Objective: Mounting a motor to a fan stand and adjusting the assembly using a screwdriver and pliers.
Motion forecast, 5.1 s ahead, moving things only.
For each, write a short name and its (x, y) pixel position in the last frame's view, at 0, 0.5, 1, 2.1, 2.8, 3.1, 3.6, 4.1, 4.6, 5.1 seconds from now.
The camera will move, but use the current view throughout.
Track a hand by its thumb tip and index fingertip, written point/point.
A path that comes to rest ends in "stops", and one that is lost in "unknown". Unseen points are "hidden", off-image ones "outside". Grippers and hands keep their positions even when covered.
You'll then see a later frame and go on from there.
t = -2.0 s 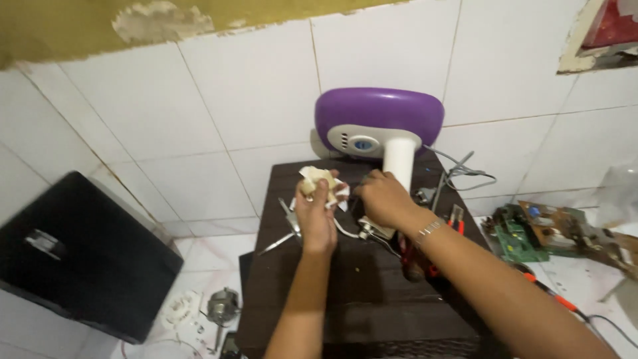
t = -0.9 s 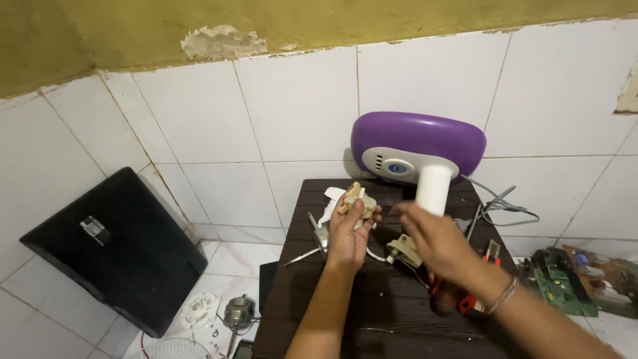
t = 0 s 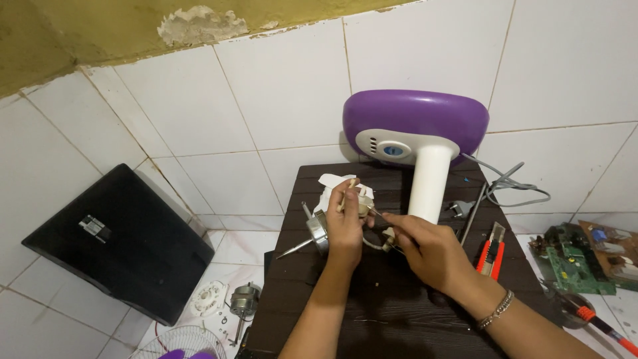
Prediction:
beige plastic fan gearbox: (357, 202) (359, 205) (362, 206) (359, 204) (365, 206) (368, 210) (367, 207) stops
left hand: (351, 189)/(356, 182) (356, 193)/(362, 187) (361, 192)/(364, 188) (339, 195)/(355, 183) (353, 199)/(360, 185) (360, 203)/(365, 188) (357, 202)/(367, 189) (361, 204)/(367, 188) (357, 205)/(366, 192) (357, 201)/(362, 186)
right hand: (400, 234)/(387, 216) (402, 234)/(391, 226) (403, 232)/(394, 223) (406, 232)/(392, 216) (403, 234)/(388, 220) (403, 237)/(388, 220) (397, 229)/(385, 223) (395, 229)/(383, 224) (393, 231)/(380, 228) (397, 232)/(387, 215)

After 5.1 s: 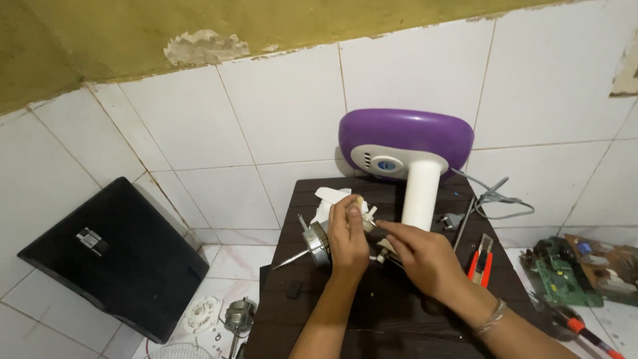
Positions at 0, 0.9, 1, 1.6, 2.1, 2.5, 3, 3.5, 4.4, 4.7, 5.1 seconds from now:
beige plastic fan gearbox: (362, 213) (354, 206) (355, 206) (354, 214) (342, 205) (330, 207) (332, 208) (329, 206) (335, 207) (336, 206) (329, 205)
green-handled screwdriver: (393, 237) (390, 234) (395, 231) (398, 233) (398, 232) (387, 238) (384, 242) (380, 242) (380, 252) (377, 254) (382, 239)
left hand: (352, 210)/(357, 197) (352, 208)/(345, 187) (367, 214)/(344, 187) (361, 219)/(349, 202) (365, 216)/(338, 191) (319, 197)/(327, 189) (318, 197)/(328, 193) (314, 200)/(323, 191) (328, 201)/(332, 197) (329, 199)/(331, 195) (332, 198)/(325, 186)
right hand: (390, 241)/(381, 224) (391, 242)/(380, 222) (394, 240)/(386, 218) (399, 240)/(401, 223) (397, 238)/(399, 226) (392, 244)/(387, 236) (386, 250)/(382, 241) (381, 250)/(376, 238) (374, 255)/(381, 267) (378, 252)/(373, 269) (384, 248)/(378, 235)

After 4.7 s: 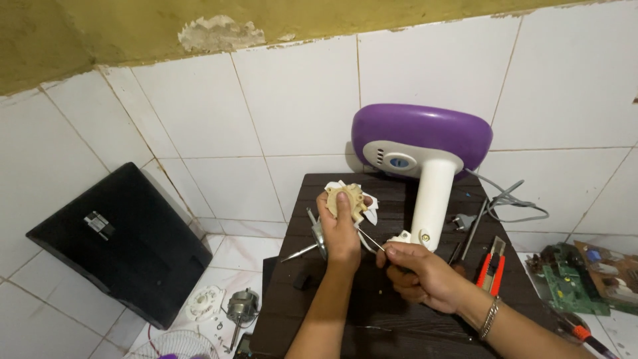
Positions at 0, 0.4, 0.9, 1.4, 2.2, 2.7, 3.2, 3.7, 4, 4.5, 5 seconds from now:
beige plastic fan gearbox: (346, 201) (339, 200) (329, 200) (331, 201) (331, 200) (334, 199) (337, 197) (342, 199) (342, 199) (344, 136) (317, 107)
green-handled screwdriver: (386, 251) (391, 237) (394, 233) (394, 232) (398, 223) (399, 220) (401, 219) (407, 220) (409, 219) (400, 182) (367, 140)
left hand: (339, 194)/(342, 190) (343, 193)/(336, 180) (329, 193)/(326, 183) (328, 194)/(327, 182) (329, 194)/(327, 182) (333, 196)/(327, 187) (342, 194)/(335, 181) (350, 194)/(340, 181) (348, 195)/(340, 182) (353, 129)/(349, 117) (285, 102)/(318, 86)
right hand: (387, 249)/(381, 266) (393, 246)/(388, 232) (399, 242)/(401, 234) (401, 241)/(402, 233) (405, 231)/(408, 226) (414, 222)/(408, 229) (413, 212)/(413, 239) (421, 213)/(418, 235) (419, 214)/(420, 236) (408, 171)/(398, 198) (372, 141)/(368, 143)

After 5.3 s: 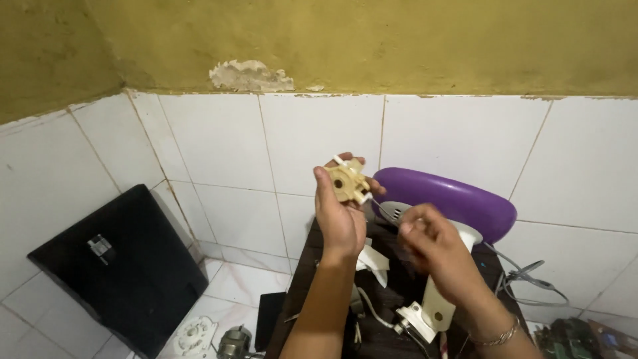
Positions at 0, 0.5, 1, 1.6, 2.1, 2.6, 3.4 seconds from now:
beige plastic fan gearbox: (346, 182) (342, 181) (337, 180) (337, 181) (342, 181) (323, 181) (320, 176)
green-handled screwdriver: (396, 226) (393, 243) (389, 229) (392, 240) (394, 226) (392, 225) (392, 218)
left hand: (316, 170)/(351, 158) (309, 170)/(348, 156) (304, 170)/(340, 156) (306, 171)/(343, 157) (311, 173)/(345, 155) (289, 179)/(321, 157) (290, 176)/(314, 156)
right hand: (401, 225)/(403, 230) (396, 234)/(375, 242) (398, 232)/(373, 238) (397, 231)/(377, 244) (406, 224)/(392, 222) (400, 237)/(401, 224) (405, 232)/(412, 218)

